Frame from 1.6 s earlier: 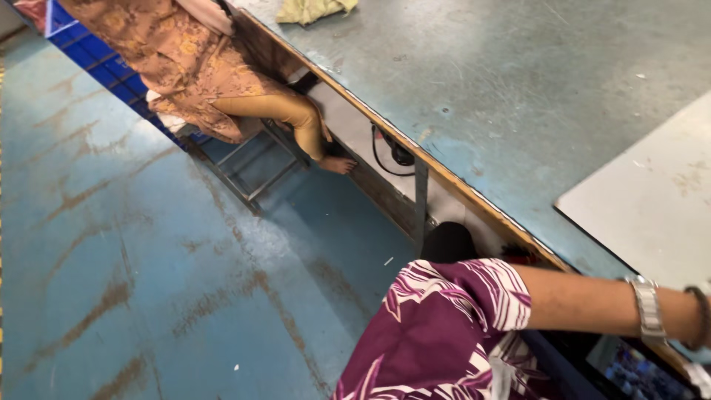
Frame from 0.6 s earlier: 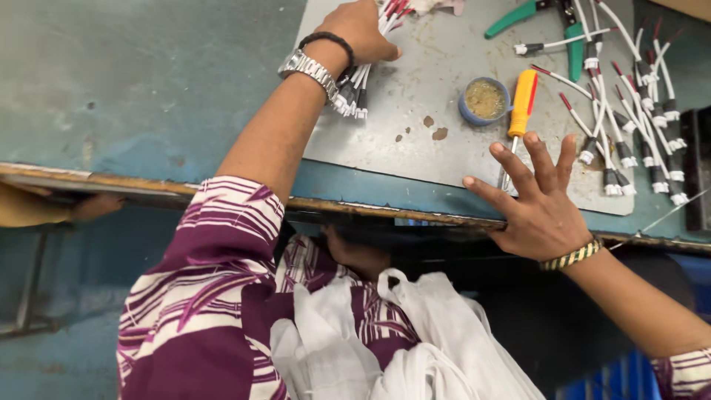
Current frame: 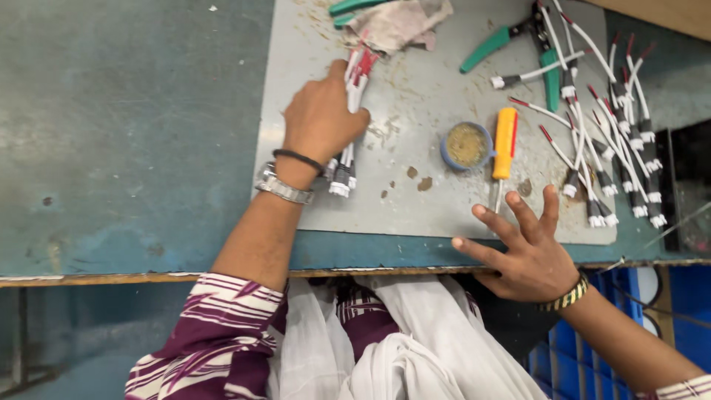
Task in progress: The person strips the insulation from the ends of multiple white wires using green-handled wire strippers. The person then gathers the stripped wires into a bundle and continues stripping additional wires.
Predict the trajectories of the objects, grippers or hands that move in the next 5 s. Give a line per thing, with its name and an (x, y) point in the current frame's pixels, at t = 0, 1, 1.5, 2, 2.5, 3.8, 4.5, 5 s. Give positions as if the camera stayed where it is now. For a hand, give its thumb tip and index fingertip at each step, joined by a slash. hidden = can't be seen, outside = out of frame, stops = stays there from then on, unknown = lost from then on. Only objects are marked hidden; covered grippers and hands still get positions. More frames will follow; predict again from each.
bundle of white wires with connectors: (349, 122) (357, 126) (355, 135) (322, 110) (338, 125) (304, 135) (312, 110) (312, 110)
green-handled wire stripper: (361, 7) (361, 7) (361, 7) (361, 7) (361, 7) (361, 7) (379, 12) (326, 55)
green-handled wire stripper: (527, 44) (527, 44) (527, 44) (527, 44) (527, 44) (577, 19) (575, 27) (575, 27)
stained pale pink rag: (400, 24) (400, 24) (400, 24) (400, 24) (400, 24) (400, 24) (400, 24) (344, 76)
left hand: (359, 112)/(342, 73) (369, 118)/(353, 80) (374, 136)/(358, 99) (333, 144)/(344, 109) (316, 135)/(310, 100) (324, 118)/(320, 97) (368, 27)/(360, 9) (300, 69)/(296, 58)
right hand: (473, 270)/(462, 247) (428, 245)/(429, 238) (427, 246)/(427, 235) (428, 283)/(420, 265) outside (576, 18)/(595, 26) (616, 168)/(607, 148) (514, 236)/(502, 227)

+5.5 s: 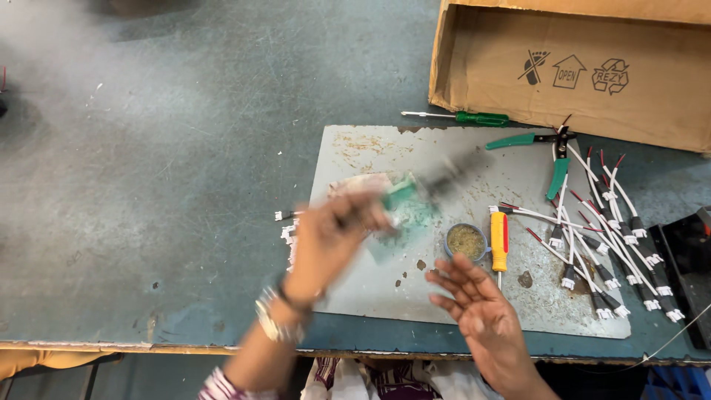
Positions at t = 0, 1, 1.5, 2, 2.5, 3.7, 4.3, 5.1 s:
bundle of white wires with connectors: (306, 231) (328, 268) (318, 259) (312, 252) stops
green-handled wire stripper: (417, 191) (505, 329) (510, 321) (499, 330) (478, 335) (472, 332) (439, 351) (434, 347)
white wire with connector: hidden hidden (347, 305) (359, 292) (369, 312) (367, 311) (386, 320) (388, 322)
left hand: (379, 216)/(382, 197) (348, 285)/(326, 246) (345, 263)/(340, 245) (373, 300)/(362, 285) (386, 305)/(391, 294) (390, 300)/(390, 304) (417, 306)/(416, 302) (418, 307)/(417, 304)
right hand: (474, 324)/(459, 269) (485, 341)/(477, 303) (490, 345)/(485, 301) (481, 360)/(464, 322) (465, 371)/(443, 307) (449, 359)/(437, 310) (431, 386)/(416, 323) (426, 372)/(410, 311)

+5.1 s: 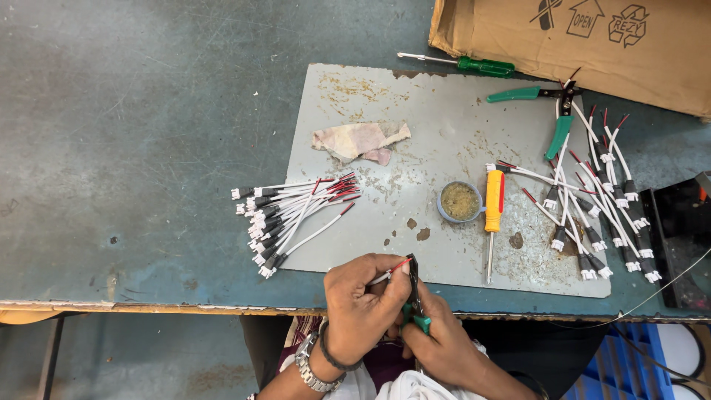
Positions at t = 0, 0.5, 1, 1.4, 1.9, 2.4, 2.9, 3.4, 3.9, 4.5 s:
green-handled wire stripper: (416, 304) (414, 307) (420, 308) (417, 306) (414, 311) (411, 313) (412, 315) (438, 304) (428, 306) (415, 309)
white wire with connector: (372, 281) (369, 277) (370, 279) (365, 276) (361, 281) (362, 284) (369, 284) (362, 253) (372, 247) (372, 247)
white wire with connector: (309, 238) (309, 238) (309, 238) (309, 238) (309, 238) (309, 238) (309, 238) (309, 238) (315, 239) (365, 276)
left hand: (405, 267)/(403, 263) (398, 260)/(407, 260) (401, 262)/(403, 257) (405, 269)/(404, 262) (402, 278)/(398, 271) (399, 278)/(396, 271) (402, 279)/(403, 277) (389, 232)/(388, 221) (349, 226)/(345, 221) (396, 265)/(395, 257)
right hand: (406, 327)/(393, 270) (405, 334)/(390, 307) (415, 338)/(396, 296) (418, 341)/(406, 281) (413, 342)/(399, 279) (409, 341)/(389, 295) (406, 347)/(390, 311) (424, 338)/(413, 299) (415, 339)/(402, 303) (409, 341)/(394, 300)

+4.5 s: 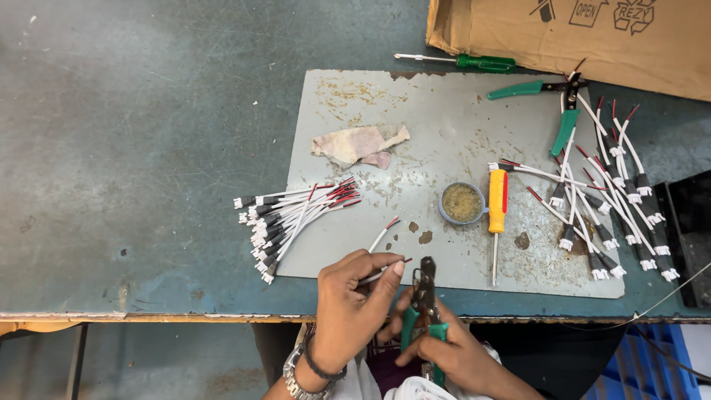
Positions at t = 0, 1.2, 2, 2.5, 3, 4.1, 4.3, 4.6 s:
green-handled wire stripper: (423, 310) (418, 310) (412, 309) (407, 282) (433, 265) (413, 305) stops
white wire with connector: (367, 280) (371, 280) (351, 282) (351, 282) (351, 282) hidden hidden hidden
white wire with connector: (294, 228) (294, 228) (294, 222) (294, 220) (247, 210) (349, 281) (350, 284) (347, 287)
left hand: (400, 267)/(398, 259) (398, 273)/(401, 274) (328, 206)/(324, 196) (317, 201)/(309, 190) (286, 180)/(286, 176) (393, 265)/(392, 262) (396, 269)/(392, 267) (397, 270)/(393, 270)
right hand: (418, 342)/(401, 301) (421, 346)/(405, 285) (411, 352)/(386, 309) (404, 321)/(376, 278) (423, 301)/(403, 255) (413, 340)/(397, 281) (413, 342)/(395, 281) (410, 337)/(394, 280)

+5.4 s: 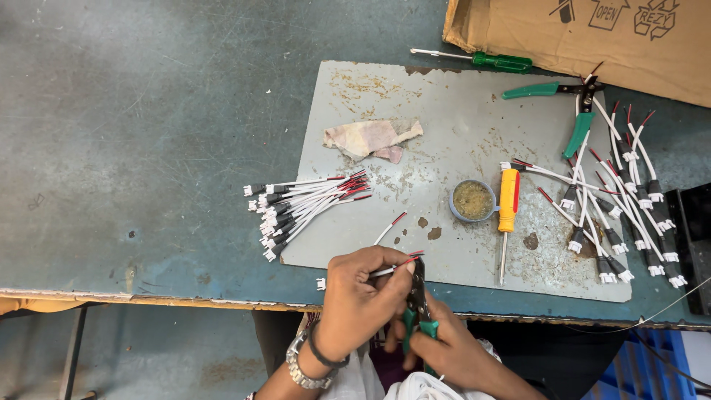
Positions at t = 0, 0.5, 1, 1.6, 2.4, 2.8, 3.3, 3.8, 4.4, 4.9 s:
green-handled wire stripper: (419, 309) (418, 308) (419, 306) (419, 305) (441, 282) hidden hidden hidden (448, 285) (460, 276)
white wire with connector: (372, 274) (372, 272) (372, 277) (369, 278) (359, 256) (355, 248) (339, 235) (365, 213) (361, 233) (361, 233)
left hand: (407, 269)/(410, 272) (402, 261)/(410, 262) (408, 265)/(407, 257) (407, 271)/(404, 263) (412, 248)/(404, 252) (393, 226)/(398, 217) (404, 215)/(396, 202) (434, 204)/(422, 194) (364, 270)/(324, 229) (381, 280)/(339, 232)
right hand: (411, 336)/(394, 308) (417, 344)/(395, 306) (420, 340)/(401, 287) (420, 337)/(410, 271) (403, 282)/(385, 246) (396, 244)/(368, 220) (449, 243)/(417, 232) (475, 236)/(444, 237) (437, 310)/(429, 280) (440, 291)/(436, 270)

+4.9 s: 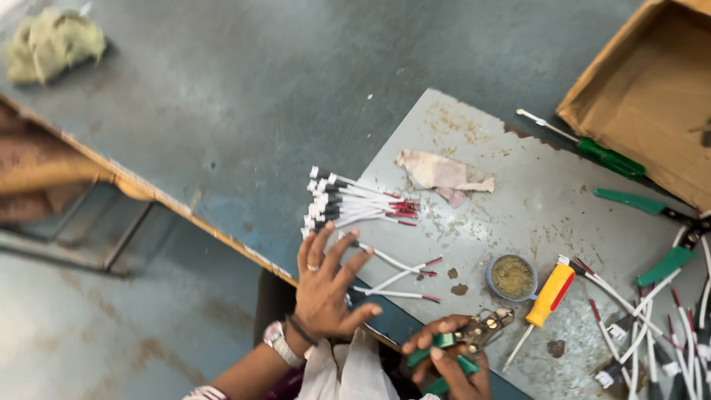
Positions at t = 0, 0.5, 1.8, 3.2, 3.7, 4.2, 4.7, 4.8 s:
green-handled wire stripper: (462, 343) (473, 348) (484, 348) (493, 379) (457, 357) (431, 359) stops
pair of white wires with connectors: hidden hidden (375, 295) (400, 312) stops
left hand: (386, 307)/(370, 247) (396, 235)/(394, 193) (407, 283)/(422, 299) (437, 316)/(447, 312) (429, 319)/(429, 312) (420, 320)/(420, 321) (426, 321)/(424, 322) (428, 324)/(426, 323)
right hand: (437, 347)/(441, 325) (449, 359)/(455, 331) (455, 355)/(467, 323) (455, 386)/(464, 351) (438, 383)/(435, 333) (420, 390)/(422, 328) (414, 386)/(419, 324) (413, 383)/(420, 322)

